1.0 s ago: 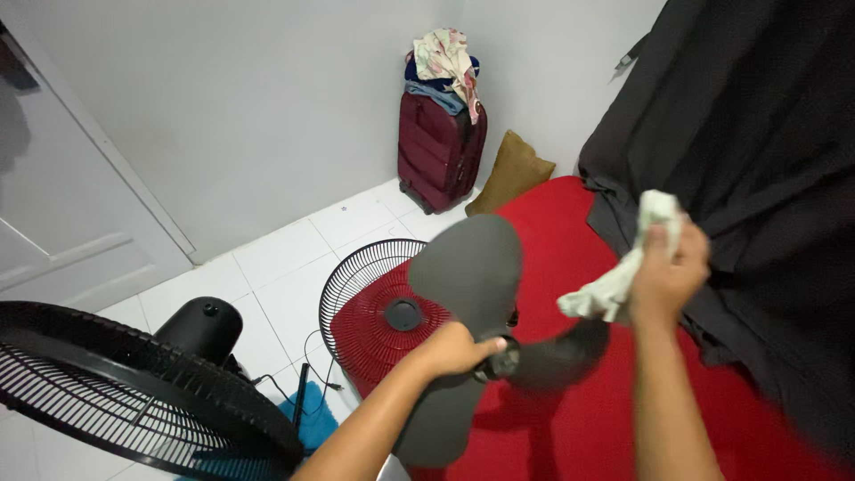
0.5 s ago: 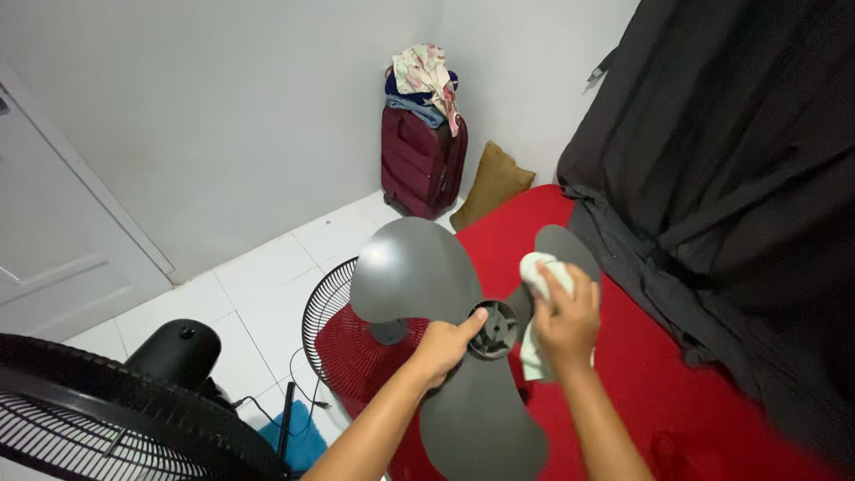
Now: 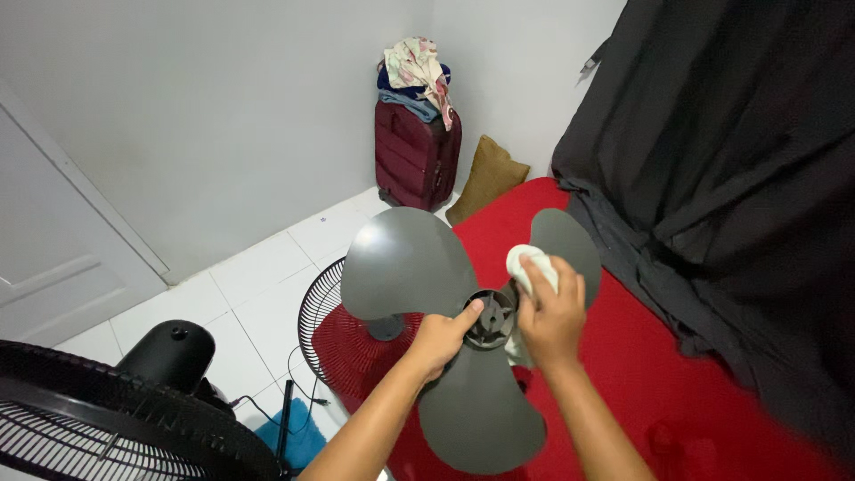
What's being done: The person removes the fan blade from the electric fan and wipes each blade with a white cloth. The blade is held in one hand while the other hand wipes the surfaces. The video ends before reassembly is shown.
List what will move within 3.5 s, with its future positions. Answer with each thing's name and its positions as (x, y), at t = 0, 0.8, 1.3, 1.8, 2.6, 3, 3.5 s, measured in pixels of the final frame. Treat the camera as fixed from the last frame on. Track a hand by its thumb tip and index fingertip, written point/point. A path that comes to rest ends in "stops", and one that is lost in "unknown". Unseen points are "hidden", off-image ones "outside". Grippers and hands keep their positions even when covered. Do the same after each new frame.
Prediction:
gray three-blade fan propeller: (488, 319) (478, 322) (483, 317) (481, 317) (481, 332) (478, 338) (489, 345)
white cloth: (526, 287) (558, 284) (547, 287) (527, 293) (556, 286) (524, 296) (561, 293)
left hand: (480, 303)/(481, 319) (469, 307)/(472, 323) (468, 304)/(473, 307) (468, 302)/(476, 308) (472, 319)/(474, 328) (469, 323)/(472, 328) (485, 331)/(482, 325)
right hand: (527, 289)/(528, 259) (564, 262)/(573, 239) (551, 275)/(563, 251) (534, 309)/(524, 274) (559, 263)/(561, 235) (522, 305)/(513, 272) (570, 263)/(581, 240)

